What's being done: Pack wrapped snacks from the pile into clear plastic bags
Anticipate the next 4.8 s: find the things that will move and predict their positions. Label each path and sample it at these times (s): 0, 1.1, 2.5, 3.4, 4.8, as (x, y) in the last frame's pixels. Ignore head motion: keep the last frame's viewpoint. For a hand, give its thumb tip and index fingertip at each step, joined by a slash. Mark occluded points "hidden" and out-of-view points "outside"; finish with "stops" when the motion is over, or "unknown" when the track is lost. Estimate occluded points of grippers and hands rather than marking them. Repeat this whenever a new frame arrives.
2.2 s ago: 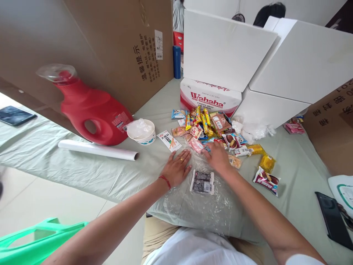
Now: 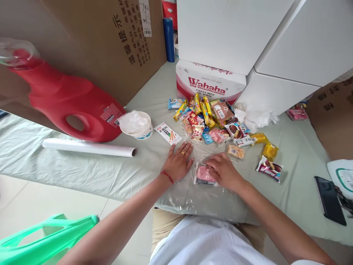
clear plastic film sheet: (203, 185) (201, 170) (198, 167) (209, 173) (196, 170)
left hand: (193, 158)/(195, 146) (186, 154)/(190, 146) (167, 181)/(169, 176) (201, 171)/(204, 164) (167, 149)/(172, 149)
right hand: (209, 169)/(204, 165) (222, 179)/(215, 178) (215, 164)/(217, 169) (207, 151)/(207, 147) (198, 190)/(193, 173)

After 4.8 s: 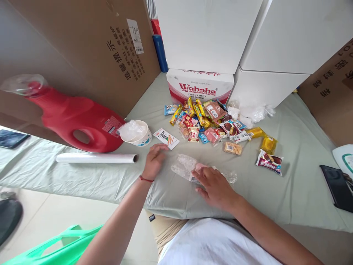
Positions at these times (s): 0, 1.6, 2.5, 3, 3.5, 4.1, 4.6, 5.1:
clear plastic film sheet: (192, 169) (220, 171) (297, 140) hidden hidden hidden hidden hidden
pink wrapped snack packet: (199, 172) (221, 173) (297, 140) hidden hidden hidden hidden hidden
clear plastic film sheet: hidden hidden hidden hidden hidden (240, 112) (210, 140) (212, 144)
left hand: (166, 152)/(170, 152) (210, 175)/(214, 176) unknown
right hand: (197, 188)/(192, 173) (219, 176)/(220, 177) (309, 134)/(310, 136) unknown

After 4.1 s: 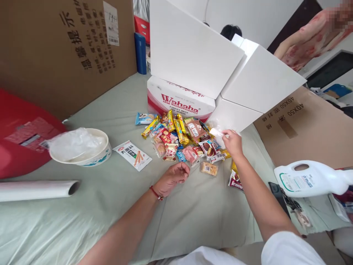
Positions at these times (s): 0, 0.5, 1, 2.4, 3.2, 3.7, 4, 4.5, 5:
clear plastic film sheet: (217, 135) (190, 164) (192, 169) (193, 180) (190, 185) (187, 184) (189, 184) (194, 185) (197, 186)
left hand: (189, 177)/(187, 175) (191, 173)/(187, 168) (190, 170)/(186, 165) (181, 168)/(176, 171) (182, 167)/(179, 174) (181, 166)/(183, 173) (179, 164)/(177, 176) (175, 161)/(177, 171) (175, 159)/(174, 167)
right hand: (223, 137)/(220, 135) (191, 169)/(192, 172) (196, 175)/(197, 177) (205, 176)/(206, 176) (212, 180)/(212, 179) (197, 171)/(200, 175) (208, 175)/(210, 178) (220, 180)/(221, 181) (228, 181)/(230, 184)

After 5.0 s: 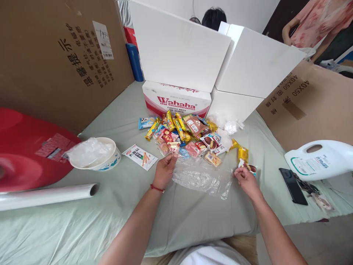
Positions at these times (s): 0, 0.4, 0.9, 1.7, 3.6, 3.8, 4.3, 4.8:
clear plastic film sheet: (203, 177) (196, 176) (195, 179) (242, 195) hidden hidden hidden hidden
clear plastic film sheet: hidden hidden hidden hidden hidden (223, 143) (194, 164) (197, 165)
left hand: (178, 154)/(179, 161) (178, 155)/(181, 160) (183, 161)/(182, 160) (201, 187)/(206, 183) (187, 168)/(189, 167) (190, 162)/(195, 164) (192, 165)/(188, 169) (184, 159)/(181, 162)
right hand: (234, 170)/(237, 172) (207, 156)/(207, 155) (193, 154)/(192, 155) (245, 184)/(245, 179) unknown

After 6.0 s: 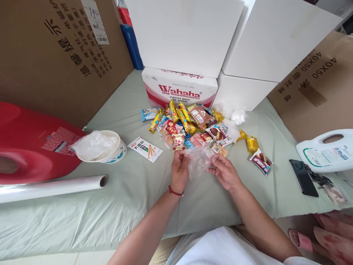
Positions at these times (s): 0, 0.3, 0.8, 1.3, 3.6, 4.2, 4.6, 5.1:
clear plastic film sheet: (200, 161) (202, 167) (204, 164) (204, 161) (194, 171) (206, 178) (205, 170) (203, 173)
left hand: (190, 153)/(188, 156) (190, 151)/(187, 153) (216, 183)/(210, 169) (212, 174)/(211, 172) unknown
right hand: (213, 158)/(213, 161) (217, 159)/(219, 161) (217, 159)/(218, 160) (218, 161)/(219, 163) (199, 198)/(194, 204) (217, 166)/(211, 170) (205, 170)/(205, 173) (207, 176)/(206, 176)

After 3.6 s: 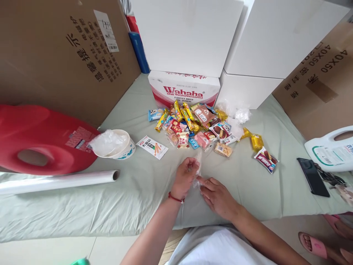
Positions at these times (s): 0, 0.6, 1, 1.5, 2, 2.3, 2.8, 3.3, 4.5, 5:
clear plastic film sheet: (197, 168) (209, 174) (208, 166) (206, 170) (207, 191) (204, 192) (203, 191) (204, 191) (202, 178) (199, 178)
right hand: (202, 194)/(197, 199) (219, 162)/(213, 166) (207, 166)/(208, 169) (210, 172)/(209, 172) (223, 171)/(220, 165) (219, 164)/(219, 161) (208, 165)/(206, 164) (211, 159)/(210, 159) (229, 162)/(226, 159) (220, 176)/(218, 174)

